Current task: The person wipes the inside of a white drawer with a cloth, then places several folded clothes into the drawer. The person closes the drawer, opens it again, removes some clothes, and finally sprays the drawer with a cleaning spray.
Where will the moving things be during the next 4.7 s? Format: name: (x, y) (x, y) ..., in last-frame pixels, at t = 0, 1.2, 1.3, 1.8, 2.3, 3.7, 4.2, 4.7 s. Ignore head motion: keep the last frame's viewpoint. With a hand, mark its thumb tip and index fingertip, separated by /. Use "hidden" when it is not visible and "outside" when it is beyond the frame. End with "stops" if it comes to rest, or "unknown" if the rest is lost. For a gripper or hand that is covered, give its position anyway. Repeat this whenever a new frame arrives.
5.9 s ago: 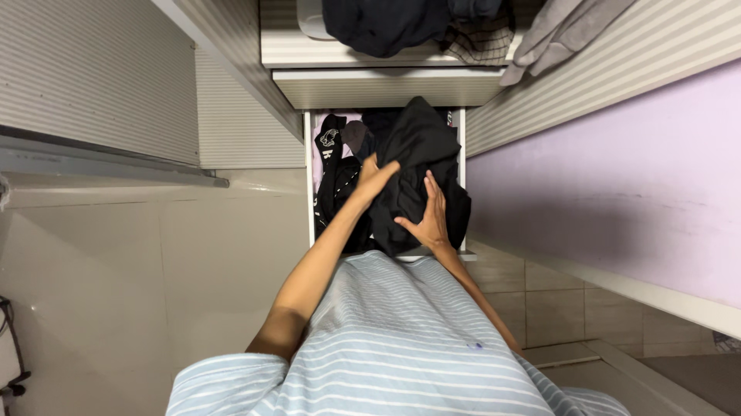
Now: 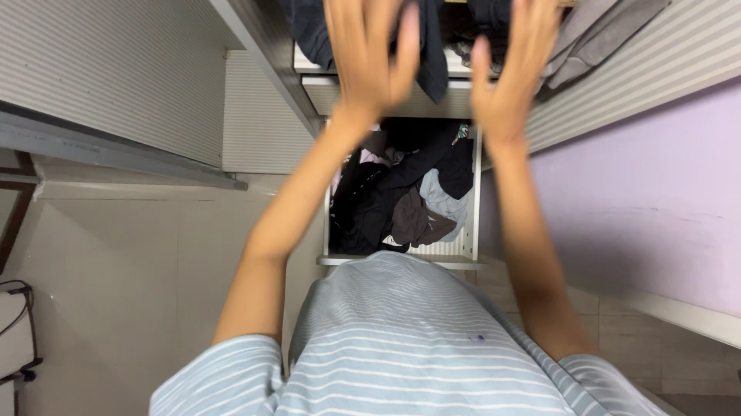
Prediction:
black garment with white print: (366, 202) (403, 184) (410, 169) (538, 131) (562, 132) hidden hidden hidden
left hand: (400, 23)/outside (404, 214)/(406, 175) (418, 222)/(425, 175) (437, 190)/(403, 137) (437, 233)/(448, 202) unknown
right hand: (477, 49)/outside (403, 237)/(455, 162) (415, 216)/(464, 143) (541, 159)/(635, 107) (657, 104)/outside unknown

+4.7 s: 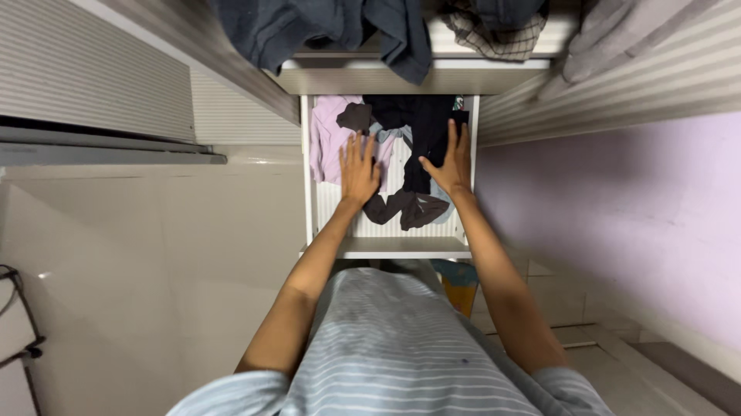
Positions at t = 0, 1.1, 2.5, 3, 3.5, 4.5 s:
bundle of black, light blue and brown clothes: (417, 159) (401, 159) hidden hidden (397, 67) (462, 32)
left hand: (376, 164)/(371, 133) (364, 135)/(357, 119) unknown
right hand: (421, 159)/(453, 117) (416, 200)/(416, 177) unknown

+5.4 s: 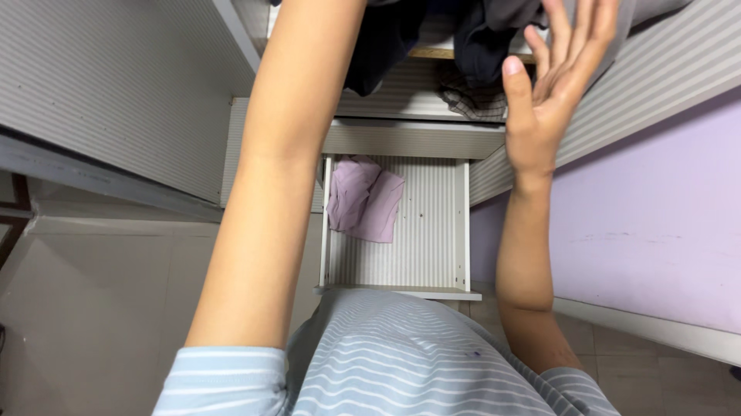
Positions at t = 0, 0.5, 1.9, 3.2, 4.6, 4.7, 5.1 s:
bundle of black, light blue and brown clothes: (401, 63) (345, 13) (345, 13) (345, 13) (345, 13) (345, 13) hidden
pink garment: (365, 200) (365, 200) (361, 199) (386, 231) hidden hidden hidden
right hand: (510, 67)/(598, 16) (516, 100)/(571, 64) (409, 255)/(417, 226) (396, 264)/(425, 243) unknown

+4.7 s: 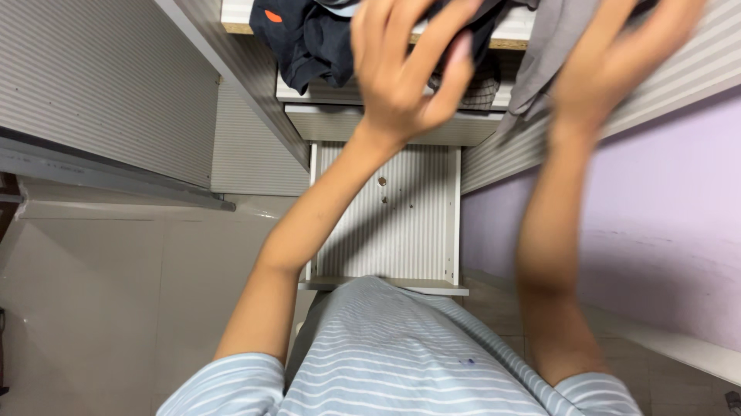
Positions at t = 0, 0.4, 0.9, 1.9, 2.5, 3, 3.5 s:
white spray bottle with red trigger: hidden hidden (364, 88) (419, 247) (428, 249) (454, 250) (441, 258)
left hand: (450, 33)/outside (355, 87)/(308, 78) (380, 113)/(350, 101) (350, 246)/(345, 228) (340, 230)/(336, 206) stops
right hand: (598, 2)/outside (448, 107)/(467, 83) (433, 136)/(450, 110) (413, 214)/(410, 205) (421, 206)/(419, 208) (460, 207)/(458, 205) (413, 227)/(417, 231)

